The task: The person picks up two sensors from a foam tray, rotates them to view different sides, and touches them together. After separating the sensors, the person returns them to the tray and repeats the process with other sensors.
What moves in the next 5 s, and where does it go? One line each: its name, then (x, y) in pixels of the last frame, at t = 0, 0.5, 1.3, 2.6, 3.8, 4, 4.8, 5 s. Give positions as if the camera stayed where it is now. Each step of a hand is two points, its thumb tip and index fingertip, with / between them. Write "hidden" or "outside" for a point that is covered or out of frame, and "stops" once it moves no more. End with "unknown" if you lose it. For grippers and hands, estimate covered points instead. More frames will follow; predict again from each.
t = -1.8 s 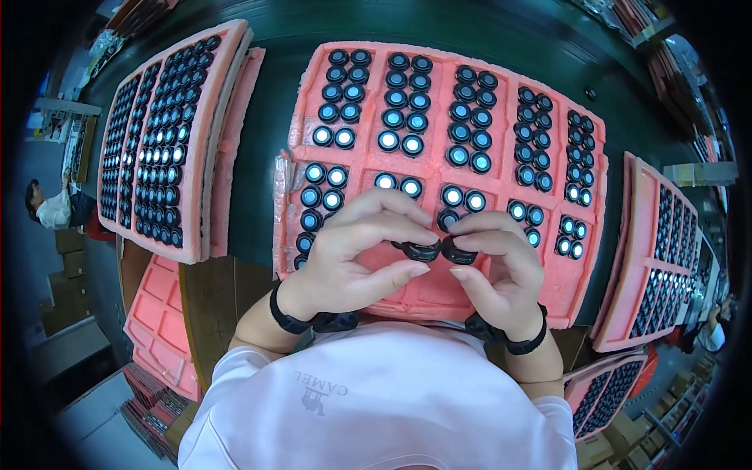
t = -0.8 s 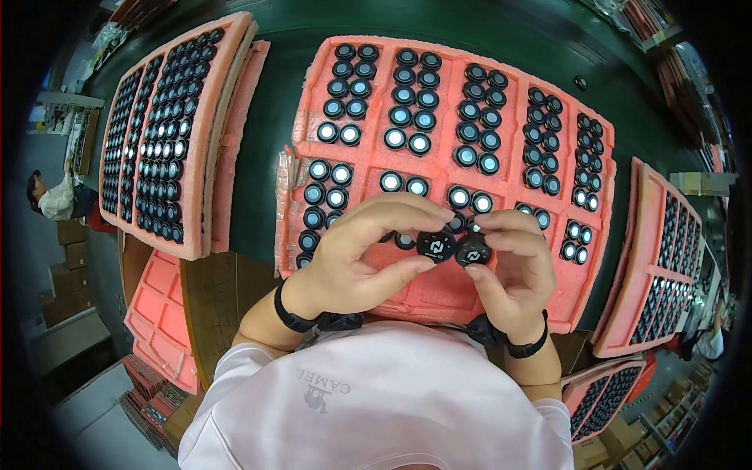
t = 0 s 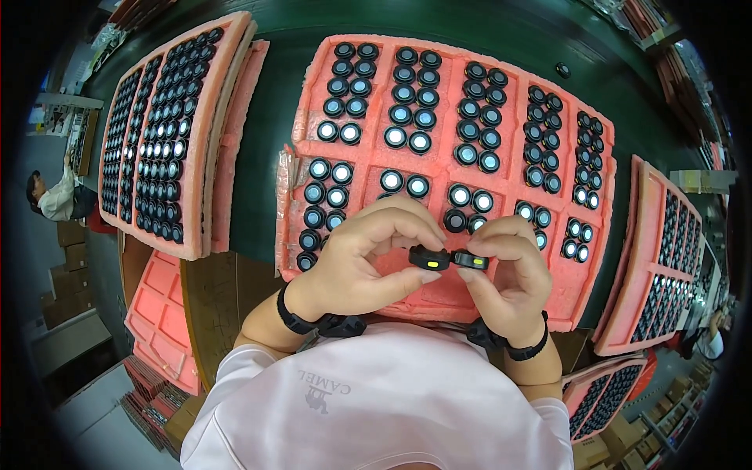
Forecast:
round black sensor: (430, 258) (437, 262) (377, 260) (377, 253) stops
round black sensor: (470, 260) (459, 258) (399, 271) (399, 258) stops
round black sensor: (563, 70) (563, 70) (563, 70) (563, 70) (450, 23) (449, 14) (410, 253) (416, 245)
round black sensor: hidden hidden hidden hidden (649, 198) (612, 219) (460, 256) (460, 248)
left hand: (430, 274)/(435, 241) (428, 273)/(434, 253) (363, 276)/(375, 264) (406, 152)/(415, 134) (442, 28)/(443, 20) (439, 24)/(444, 11) (415, 278)/(413, 243) (411, 271)/(417, 237)
right hand: (460, 267)/(472, 251) (452, 273)/(466, 251) (420, 289)/(408, 274) (604, 221)/(610, 205) (646, 201)/(645, 185) (603, 225)/(614, 201) (451, 274)/(460, 250) (447, 274)/(461, 248)

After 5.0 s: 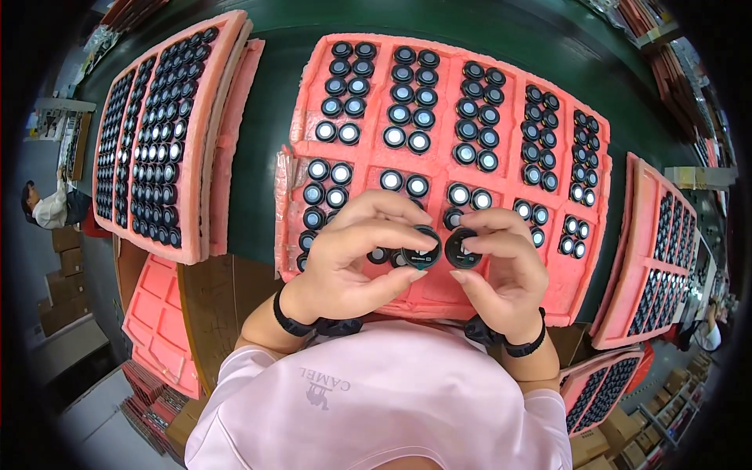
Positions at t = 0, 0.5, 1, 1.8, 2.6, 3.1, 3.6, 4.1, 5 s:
round black sensor: (422, 248) (430, 248) (438, 249) (436, 251) (445, 255) (449, 256) (446, 256) (378, 266) (374, 274)
round black sensor: (463, 248) (470, 253) (476, 253) (475, 257) (459, 260) (463, 260) (462, 261) (440, 273) (397, 280)
left hand: (415, 272)/(421, 239) (417, 270)/(421, 224) (423, 271)/(430, 226) (429, 262)/(438, 233) (410, 259)/(408, 241) (417, 260)/(418, 245) (415, 261)/(416, 243) (359, 270)/(369, 250) (360, 287)/(367, 281)
right hand: (450, 274)/(464, 249) (456, 274)/(471, 263) (462, 270)/(496, 261) (467, 267)/(492, 250) (446, 268)/(455, 243) (452, 269)/(459, 249) (449, 273)/(458, 248) (447, 287)/(442, 265) (416, 305)/(405, 290)

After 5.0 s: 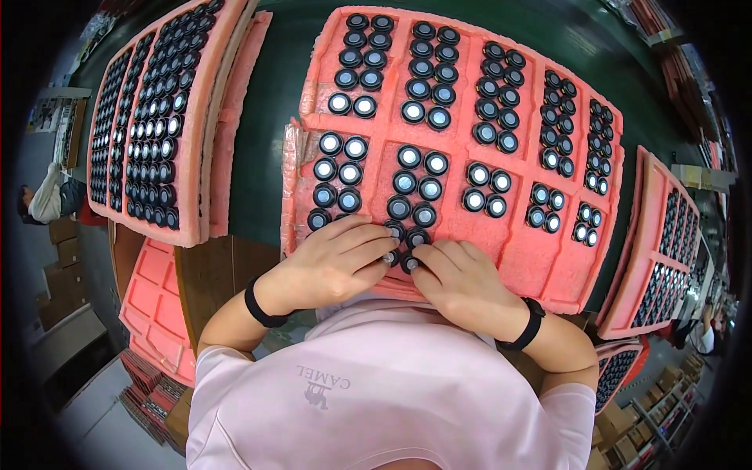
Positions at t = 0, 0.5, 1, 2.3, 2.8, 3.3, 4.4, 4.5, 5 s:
round black sensor: hidden hidden hidden hidden hidden (665, 205) (518, 207) (516, 206) (509, 210)
left hand: (373, 270)/(381, 264) (383, 297)/(395, 276) (376, 283)/(398, 250) (366, 275)/(385, 231) (368, 258)/(379, 207) (378, 256)/(388, 209) (497, 206)/(499, 171) (501, 218)/(505, 175) (492, 224)/(518, 182)
right hand: (431, 290)/(420, 274) (458, 296)/(448, 278) (474, 300)/(466, 274) (615, 196)/(619, 180) (667, 194)/(668, 190) (662, 207)/(666, 198) (504, 217)/(519, 196) (505, 217)/(520, 197) (509, 217)/(529, 186)

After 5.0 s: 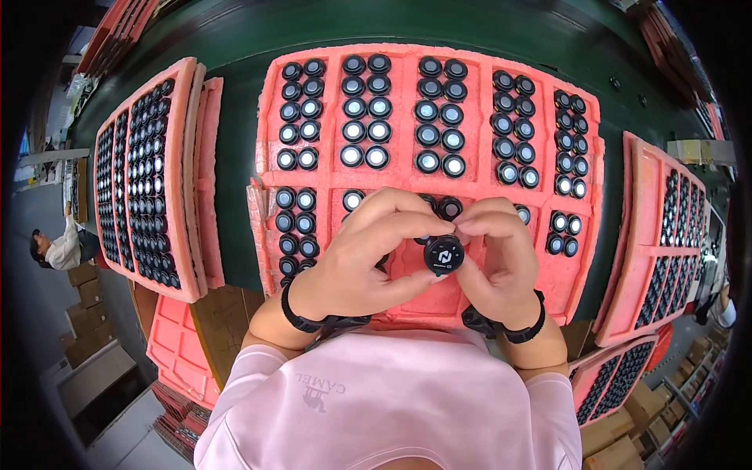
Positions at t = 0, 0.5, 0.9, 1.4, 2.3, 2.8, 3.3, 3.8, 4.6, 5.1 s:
round black sensor: (443, 255) (455, 251) (439, 254) (423, 262) stops
round black sensor: (615, 83) (615, 83) (615, 83) (615, 83) (615, 83) (560, 44) (418, 250) (430, 261) stops
left hand: (429, 269)/(445, 229) (436, 269)/(443, 223) (441, 264)/(449, 224) (411, 234)/(415, 193) (406, 235)/(411, 203) (403, 217)/(412, 193) (396, 226)/(408, 202) (435, 272)/(435, 220) (430, 271)/(436, 232) (431, 264)/(432, 236)
right hand: (451, 257)/(460, 229) (445, 263)/(451, 237) (445, 257)/(440, 242) (440, 270)/(435, 257) (529, 128)/(536, 110) (562, 55)/(554, 41) (439, 260)/(441, 234) (435, 256)/(441, 243) (442, 263)/(444, 240) (443, 259)/(447, 246)

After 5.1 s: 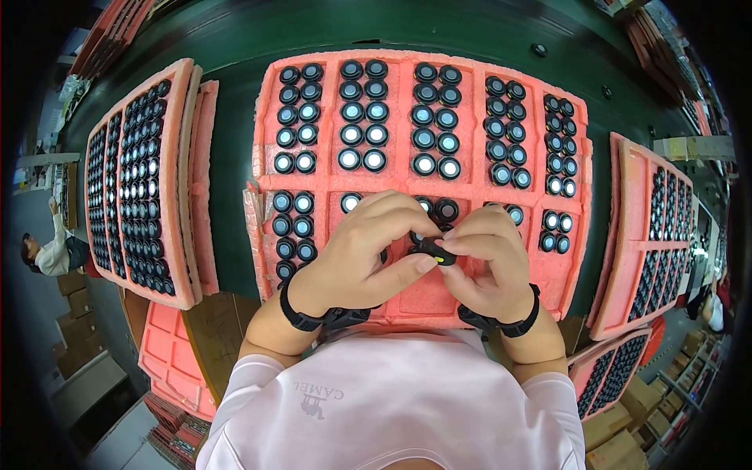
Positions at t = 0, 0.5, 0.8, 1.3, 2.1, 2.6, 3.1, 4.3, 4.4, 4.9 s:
round black sensor: (438, 251) (438, 260) (441, 272) (441, 260) stops
round black sensor: (539, 49) (539, 49) (539, 49) (539, 49) (539, 49) (521, 66) (494, 89) (430, 222) stops
round black sensor: (606, 92) (606, 92) (606, 92) (606, 92) (567, 65) (626, 138) (614, 293) (480, 205) (482, 205) (476, 203)
left hand: (432, 262)/(433, 235) (425, 242)/(432, 221) (419, 232)/(429, 213) (422, 236)/(431, 220) (494, 45)/(477, 48) (461, 29)/(467, 30) (486, 114)/(488, 93) (424, 250)/(431, 204) stops
right hand: (443, 258)/(449, 243) (454, 268)/(450, 252) (460, 282)/(451, 271) (483, 255)/(483, 239) (563, 72)/(562, 59) (570, 157)/(574, 135) (520, 264)/(537, 234) (458, 252)/(481, 223) stops

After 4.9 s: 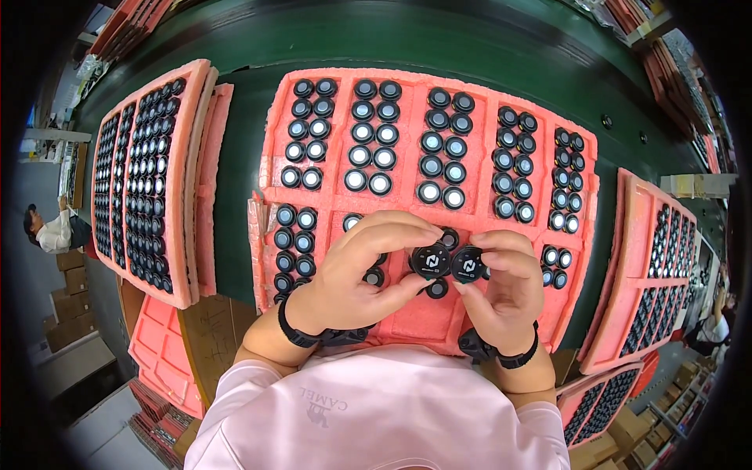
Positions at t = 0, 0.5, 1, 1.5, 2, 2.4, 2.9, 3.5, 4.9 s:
round black sensor: (431, 260) (429, 267) (428, 268) (429, 270) (398, 261) (382, 254) (403, 319) (411, 301) (403, 304)
round black sensor: (468, 264) (467, 271) (468, 273) (468, 273) (442, 273) (439, 261) (451, 324) (432, 306) (425, 309)
round black sensor: (606, 121) (606, 121) (606, 121) (606, 121) (606, 121) (606, 121) (606, 121) (606, 121) (491, 66)
round black sensor: (643, 137) (643, 137) (643, 137) (643, 137) (643, 137) (643, 137) (643, 137) (643, 137) (582, 87)
left hand: (422, 278)/(426, 237) (425, 279)/(437, 237) (418, 278)/(435, 256) (428, 281)/(437, 259) (403, 272)/(405, 257) (394, 266)/(394, 237) (385, 327)/(402, 319) (391, 322)/(405, 312) (477, 68)/(485, 62)
right hand: (456, 281)/(482, 258) (461, 282)/(488, 254) (462, 279)/(481, 263) (461, 282)/(471, 260) (439, 281)/(448, 261) (438, 280)/(451, 253) (459, 336)/(455, 319) (447, 330)/(437, 313) (583, 99)/(572, 83)

